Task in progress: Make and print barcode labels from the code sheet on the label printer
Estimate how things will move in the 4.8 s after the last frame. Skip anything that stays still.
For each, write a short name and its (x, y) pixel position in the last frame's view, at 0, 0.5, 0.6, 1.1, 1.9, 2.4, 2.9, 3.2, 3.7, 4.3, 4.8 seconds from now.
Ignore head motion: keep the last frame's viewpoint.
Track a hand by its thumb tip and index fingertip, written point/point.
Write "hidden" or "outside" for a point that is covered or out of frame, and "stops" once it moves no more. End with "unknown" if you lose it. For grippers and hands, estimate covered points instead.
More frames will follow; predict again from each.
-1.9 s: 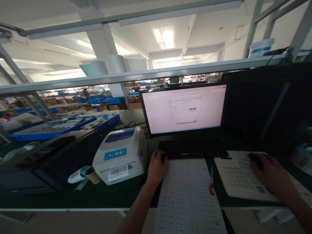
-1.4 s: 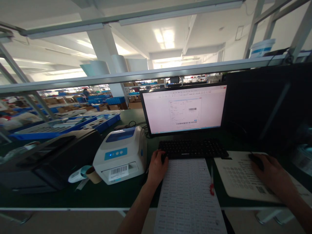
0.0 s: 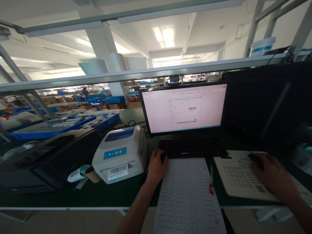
right hand: (254, 163)/(255, 155) (253, 164)/(255, 155) (253, 164)/(255, 155) (254, 163)/(256, 155) (254, 163)/(255, 155) (254, 163)/(255, 155) (254, 163)/(255, 155) (254, 163)/(255, 155) (255, 163)/(256, 155) (255, 162)/(257, 154) (210, 146)/(207, 140)

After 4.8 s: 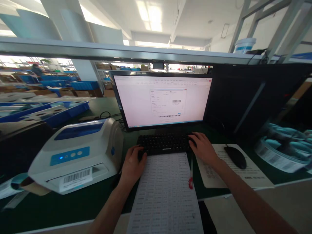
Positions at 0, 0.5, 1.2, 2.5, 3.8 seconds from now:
right hand: (191, 141)/(189, 136) (185, 139)/(185, 135) (201, 144)/(198, 141) (231, 154)/(235, 147) (230, 156)/(231, 147)

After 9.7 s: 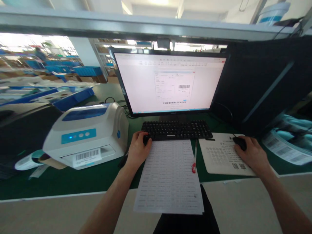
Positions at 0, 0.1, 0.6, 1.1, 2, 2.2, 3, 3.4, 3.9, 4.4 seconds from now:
black computer mouse: (240, 143) (240, 143) (238, 143) (238, 143) (246, 147) (240, 142) stops
right hand: (237, 144)/(240, 137) (236, 145)/(239, 137) (234, 146)/(235, 137) (233, 145)/(236, 137) (221, 131)/(220, 125) (235, 140)/(238, 134) (236, 143)/(238, 137) stops

